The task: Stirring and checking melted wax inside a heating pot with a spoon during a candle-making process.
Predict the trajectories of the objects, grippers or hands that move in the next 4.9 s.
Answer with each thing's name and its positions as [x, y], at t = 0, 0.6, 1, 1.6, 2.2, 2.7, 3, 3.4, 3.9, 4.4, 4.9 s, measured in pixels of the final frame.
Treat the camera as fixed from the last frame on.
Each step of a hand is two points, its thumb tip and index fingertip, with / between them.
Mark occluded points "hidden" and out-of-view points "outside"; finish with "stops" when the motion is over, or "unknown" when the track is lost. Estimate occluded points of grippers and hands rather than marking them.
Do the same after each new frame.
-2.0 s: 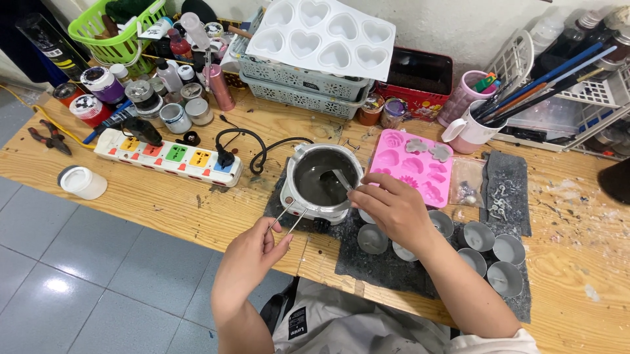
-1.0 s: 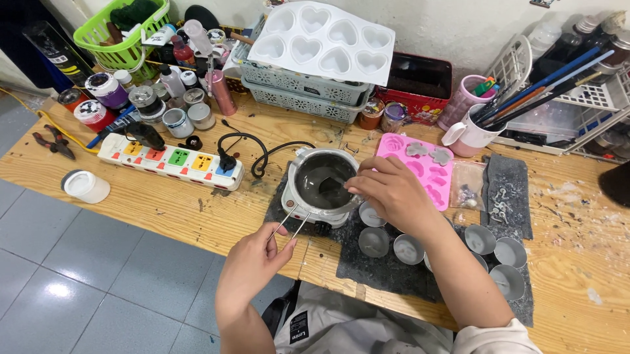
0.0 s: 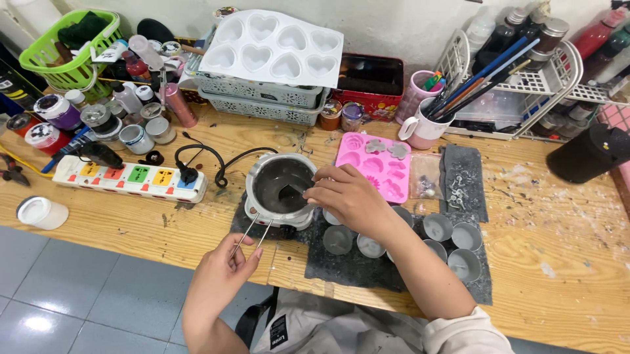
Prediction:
metal spoon: [298, 191] [297, 193] [301, 184] [307, 186] [300, 180] [302, 179] [304, 187] [305, 170] [302, 174] [302, 174] [311, 187]
left hand: [259, 255]/[249, 245] [294, 264]/[294, 247] [309, 252]/[315, 246] [318, 244]/[331, 250] [330, 238]/[345, 249] [333, 237]/[347, 248] [332, 238]/[345, 249] [331, 237]/[345, 248] [336, 240]/[345, 249] [317, 228]/[327, 229] [322, 232]/[331, 234]
right hand: [311, 207]/[306, 195] [310, 214]/[305, 203] [313, 204]/[309, 191] [316, 202]/[311, 191] [315, 197]/[309, 187] [317, 195]/[312, 184] [318, 198]/[312, 188] [322, 187]/[317, 177] [315, 190]/[310, 181] [317, 181]/[316, 174] [320, 176]/[318, 176]

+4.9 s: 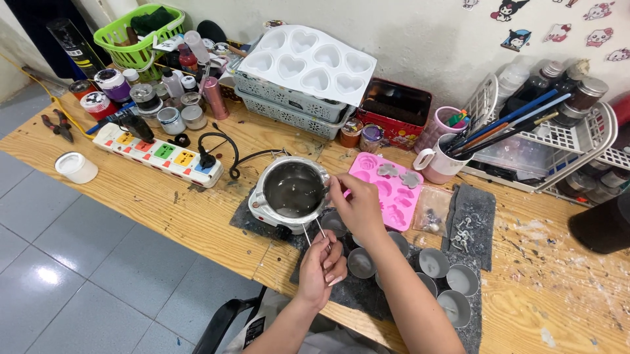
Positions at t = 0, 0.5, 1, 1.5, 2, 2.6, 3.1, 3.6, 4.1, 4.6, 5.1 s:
metal spoon: [321, 191] [319, 182] [317, 173] [312, 180] [301, 184] [309, 178] [317, 194] [320, 190] [319, 188] [317, 192] [323, 195]
left hand: [325, 238]/[333, 242] [329, 238]/[336, 243] [326, 236]/[335, 242] [321, 235]/[329, 243] [321, 235]/[329, 244] [320, 236]/[329, 245] [316, 235]/[327, 241] [289, 226]/[304, 224] [263, 221]/[254, 205] [267, 230]/[263, 221] [298, 259]/[303, 247]
right hand: [332, 182]/[329, 182] [341, 172]/[335, 173] [332, 183]/[332, 176] [320, 196]/[319, 187] [312, 194]/[312, 187] [323, 191]/[319, 183] [331, 190]/[327, 187] [337, 186]/[332, 181] [336, 192]/[332, 184] [330, 201]/[325, 191] [339, 190]/[333, 186]

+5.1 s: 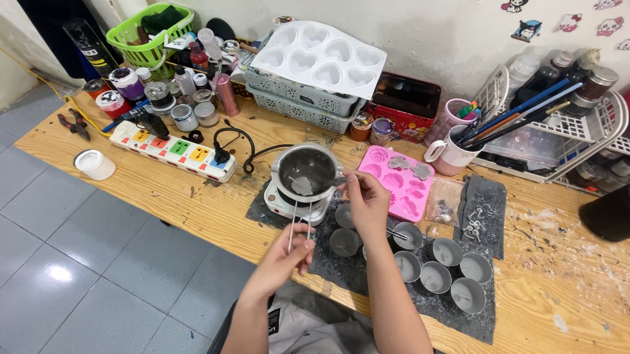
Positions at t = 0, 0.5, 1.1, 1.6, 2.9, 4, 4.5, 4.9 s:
metal spoon: [334, 182] [327, 167] [322, 170] [323, 172] [320, 174] [327, 175] [328, 167] [331, 171]
left hand: [311, 244]/[315, 233] [344, 247]/[347, 242] [332, 219]/[348, 231] [328, 218]/[344, 234] [331, 218]/[339, 233] stops
right hand: [350, 177]/[343, 174] [346, 175]/[342, 169] [334, 186]/[330, 179] [337, 184]/[333, 176] [330, 186]/[327, 180] [342, 181]/[340, 177] [343, 183]/[338, 177] [345, 180]/[343, 176]

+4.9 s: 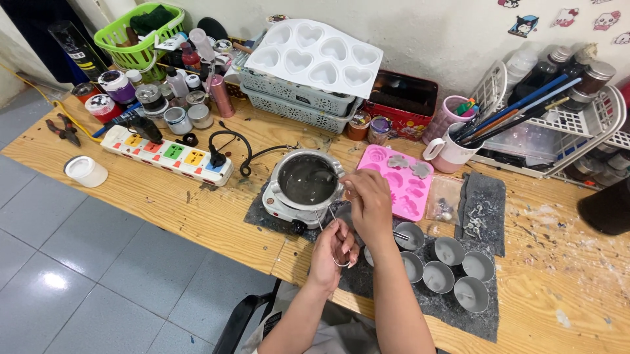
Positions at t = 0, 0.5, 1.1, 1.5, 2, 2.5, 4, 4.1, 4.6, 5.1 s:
right hand: [347, 183]/[344, 180] [339, 187]/[335, 181] [343, 183]/[340, 181] [355, 176]/[346, 178] [355, 176]/[349, 175] [350, 178]/[346, 177] [363, 175]/[357, 173] [358, 177]/[353, 174] [343, 182]/[342, 180] [352, 178]/[347, 176]

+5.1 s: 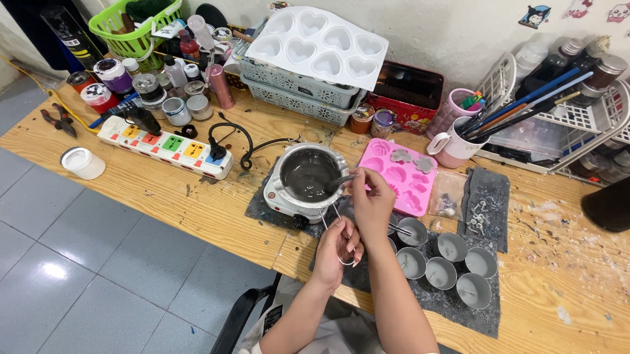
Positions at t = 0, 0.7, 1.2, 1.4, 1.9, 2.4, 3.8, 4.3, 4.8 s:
metal spoon: [340, 181] [327, 189] [333, 172] [339, 183] [341, 173] [339, 172] [341, 179] stops
left hand: [338, 220]/[347, 234] [339, 221]/[346, 235] [338, 221]/[346, 235] [338, 221]/[346, 236] [338, 222]/[346, 236] [339, 222]/[346, 236] [338, 221]/[345, 235] [337, 221]/[345, 235] [322, 222]/[335, 237]
right hand: [356, 174]/[351, 171] [347, 184]/[344, 184] [345, 185]/[344, 180] [354, 176]/[350, 174] [368, 171]/[361, 166] [358, 173]/[355, 170] [359, 172]/[355, 171] stops

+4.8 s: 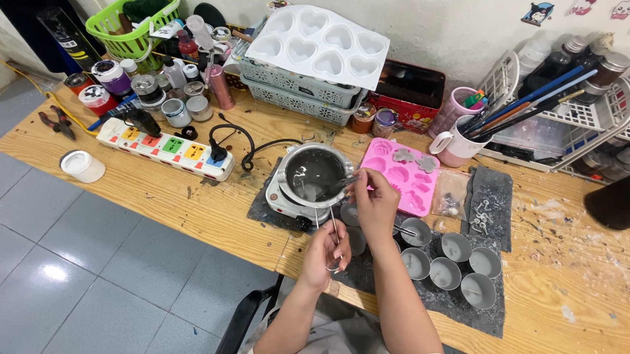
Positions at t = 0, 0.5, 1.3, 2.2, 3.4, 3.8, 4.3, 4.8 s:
metal spoon: [344, 183] [341, 174] [336, 162] [341, 162] [344, 163] [339, 165] [338, 172] [343, 168]
right hand: [359, 174]/[354, 174] [359, 164]/[354, 164] [350, 164]/[350, 157] [372, 143]/[365, 144] [370, 145]/[365, 147] [352, 167]/[354, 160] [354, 155]/[349, 159] [366, 149]/[359, 151]

